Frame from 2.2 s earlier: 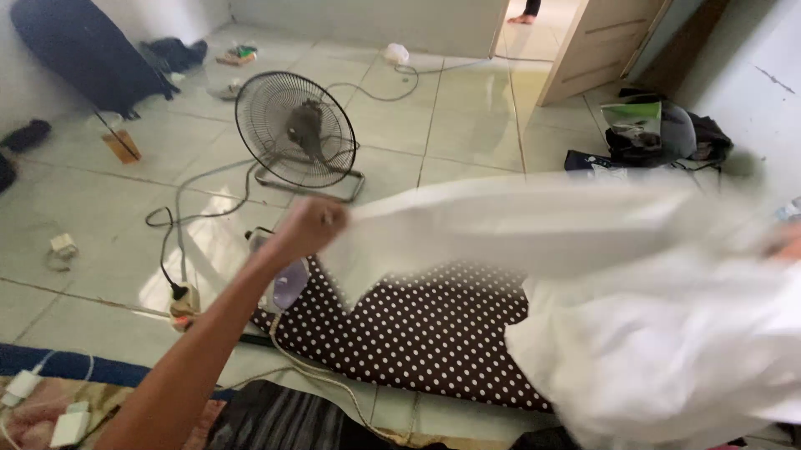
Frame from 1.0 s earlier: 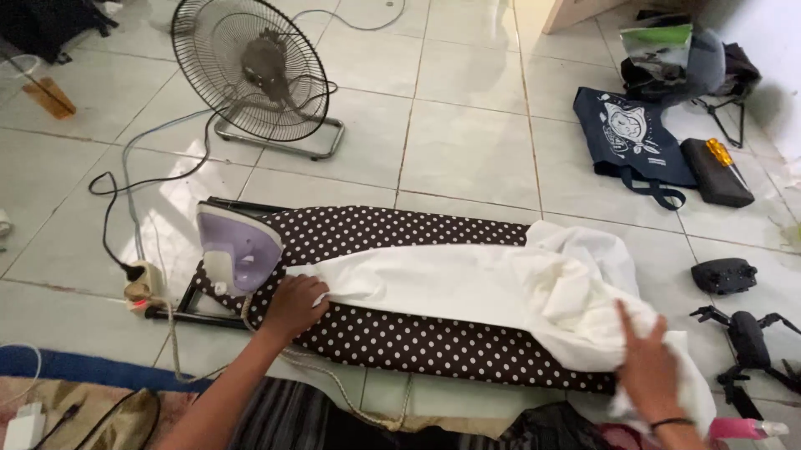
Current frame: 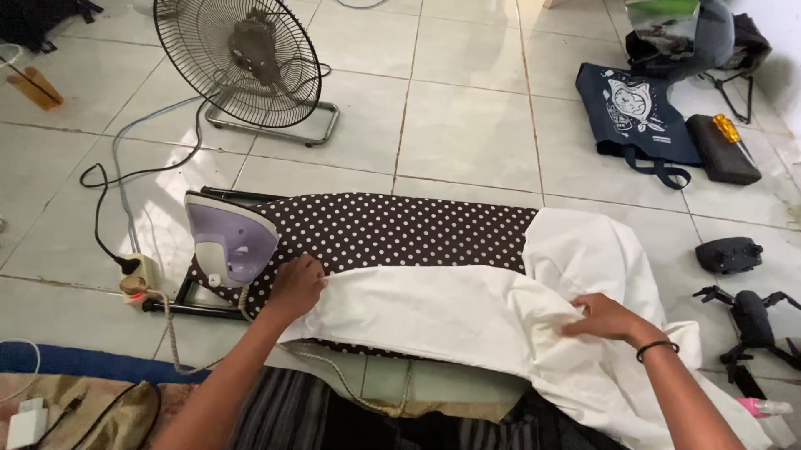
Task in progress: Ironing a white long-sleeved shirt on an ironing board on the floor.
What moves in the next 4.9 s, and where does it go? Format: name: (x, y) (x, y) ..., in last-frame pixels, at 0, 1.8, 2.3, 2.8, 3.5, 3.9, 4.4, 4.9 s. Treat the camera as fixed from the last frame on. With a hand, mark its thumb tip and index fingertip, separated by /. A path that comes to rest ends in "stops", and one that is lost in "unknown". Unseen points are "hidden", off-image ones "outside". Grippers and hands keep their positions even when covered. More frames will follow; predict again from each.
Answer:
white long-sleeved shirt: (563, 325) (687, 261) (564, 323) (559, 316) (556, 306) (552, 297) (568, 322) (565, 298)
left hand: (325, 281)/(319, 278) (308, 209)/(306, 211) (313, 254)/(312, 249) (311, 256)/(315, 247) (314, 251)/(314, 253) (329, 252)/(325, 240) (336, 318)/(343, 311) (363, 276)/(360, 248)
right hand: (565, 332)/(574, 306) outside/(792, 252) (597, 277)/(616, 270) (590, 278)/(594, 265) (563, 244)/(565, 244) (545, 230)/(547, 231) (522, 365)/(524, 345) (503, 251)/(518, 230)

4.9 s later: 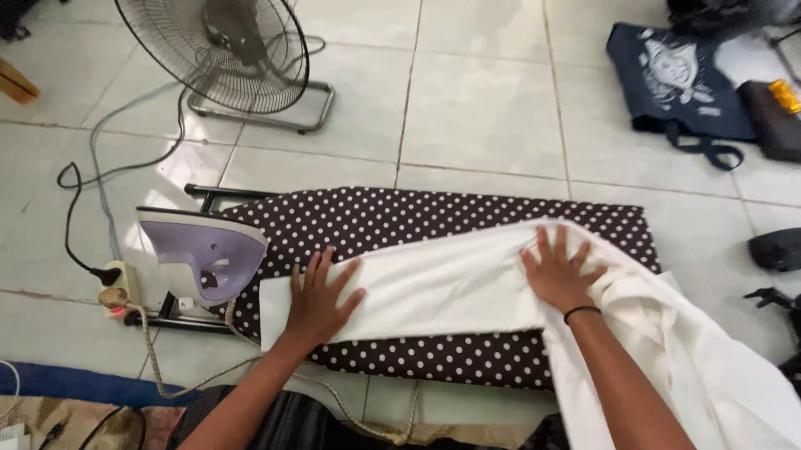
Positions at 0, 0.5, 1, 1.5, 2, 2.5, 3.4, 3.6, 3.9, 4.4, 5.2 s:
white long-sleeved shirt: (595, 312) (591, 317) (588, 321) (597, 332) (595, 335) (604, 336) stops
purple and white iron: (203, 256) (203, 256) (203, 256) (203, 256) (203, 256) (203, 256) (203, 248) (195, 237) (284, 311) (364, 299) (418, 297)
left hand: (360, 294)/(355, 261) (333, 271)/(324, 256) (387, 293)/(374, 260) (362, 298)/(352, 266) (325, 316)/(314, 282) (322, 316)/(308, 283) (206, 266)/(195, 257) (190, 237)/(180, 220) (321, 299)/(283, 291) (420, 297)/(381, 280) (461, 291)/(428, 273)
right hand: (521, 255)/(539, 229) (543, 266)/(562, 235) (414, 300)/(408, 273) (472, 303)/(477, 272) (494, 288)/(507, 263) (527, 305)/(539, 277) (532, 301)/(548, 274) (531, 302)/(547, 275) (531, 304)/(547, 277) (535, 303)/(548, 278) (538, 306)/(546, 279)

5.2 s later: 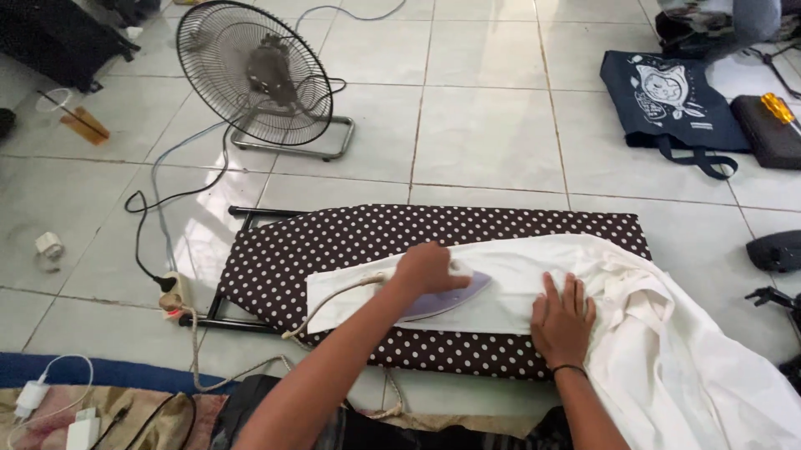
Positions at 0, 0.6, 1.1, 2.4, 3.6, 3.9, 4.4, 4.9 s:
purple and white iron: (432, 294) (454, 287) (452, 288) (527, 288) (531, 325) (526, 313) (531, 289) (441, 304)
left hand: (469, 283)/(440, 270) (496, 253)/(472, 258) (331, 299)/(329, 273) (328, 279)/(319, 282) (324, 279)/(312, 272) (330, 286)/(314, 270) (323, 277)/(312, 277) (324, 282)/(308, 282)
right hand: (541, 298)/(549, 275) (542, 296)/(552, 271) (542, 297)/(549, 275) (535, 245)/(559, 225) (535, 285)/(573, 266) (535, 274)/(564, 256) (542, 244)/(574, 227) (438, 265)/(464, 244)

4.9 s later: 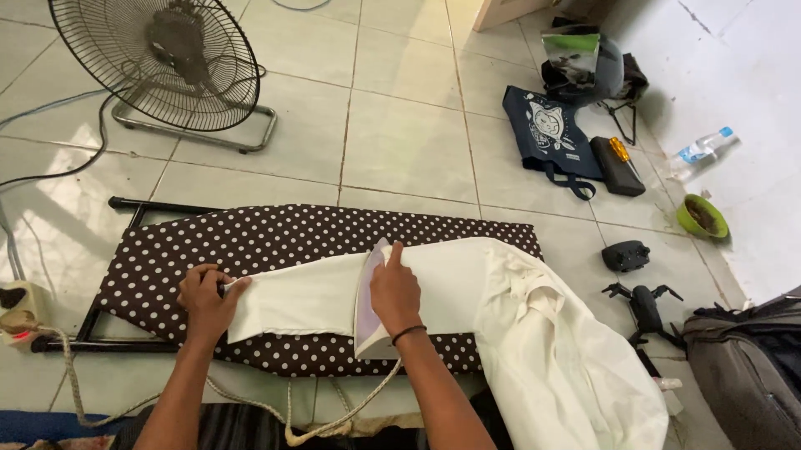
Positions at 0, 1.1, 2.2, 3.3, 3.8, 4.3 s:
purple and white iron: (378, 304) (453, 314) (424, 325) (451, 299) (352, 313) (396, 323)
right hand: (381, 265)/(404, 245) (464, 280)/(489, 265) (432, 291)/(458, 272) (461, 257)/(486, 243) (343, 276)/(369, 251) (393, 292)/(405, 273)

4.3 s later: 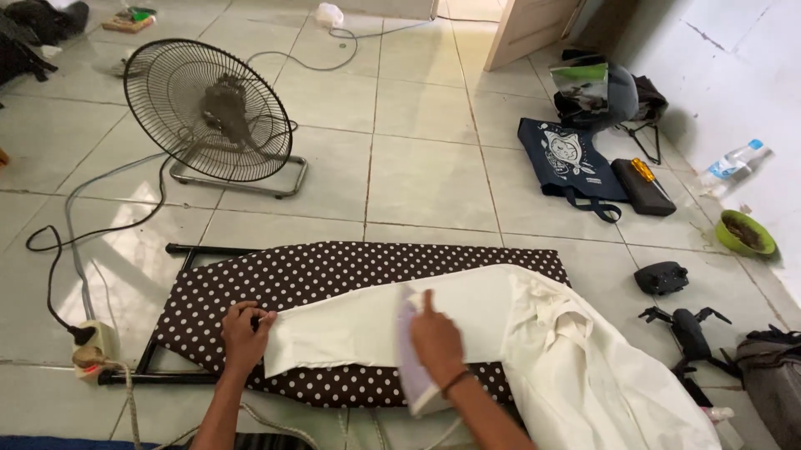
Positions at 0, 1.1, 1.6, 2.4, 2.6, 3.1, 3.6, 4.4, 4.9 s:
purple and white iron: (422, 354) (467, 350) (464, 351) (446, 336) (438, 326) (384, 355) (336, 350) (470, 313) (468, 363)
left hand: (275, 314)/(265, 320) (284, 324)/(258, 341) (285, 327)/(266, 327) (291, 335)/(281, 311) (290, 338)/(280, 312) (280, 334)/(280, 315) stops
right hand: (417, 322)/(427, 303) (468, 311)/(487, 299) (463, 313)/(481, 300) (441, 306)/(444, 280) (430, 297)/(435, 271) (374, 326)/(375, 299) (327, 321)/(332, 289) (472, 282)/(489, 262) (472, 328)/(495, 307)

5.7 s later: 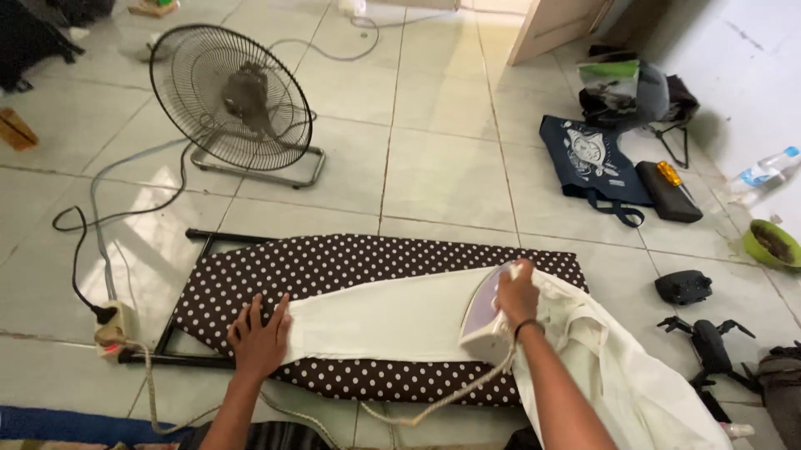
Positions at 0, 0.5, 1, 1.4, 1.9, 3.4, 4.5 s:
purple and white iron: (489, 312) (429, 350) (447, 325) (504, 305) (482, 345) (377, 335) (484, 318)
right hand: (505, 272)/(515, 263) (432, 308)/(436, 292) (450, 285)/(459, 270) (519, 267)/(531, 257) (496, 299)/(511, 287) (365, 295)/(380, 273) (486, 278)/(494, 265)

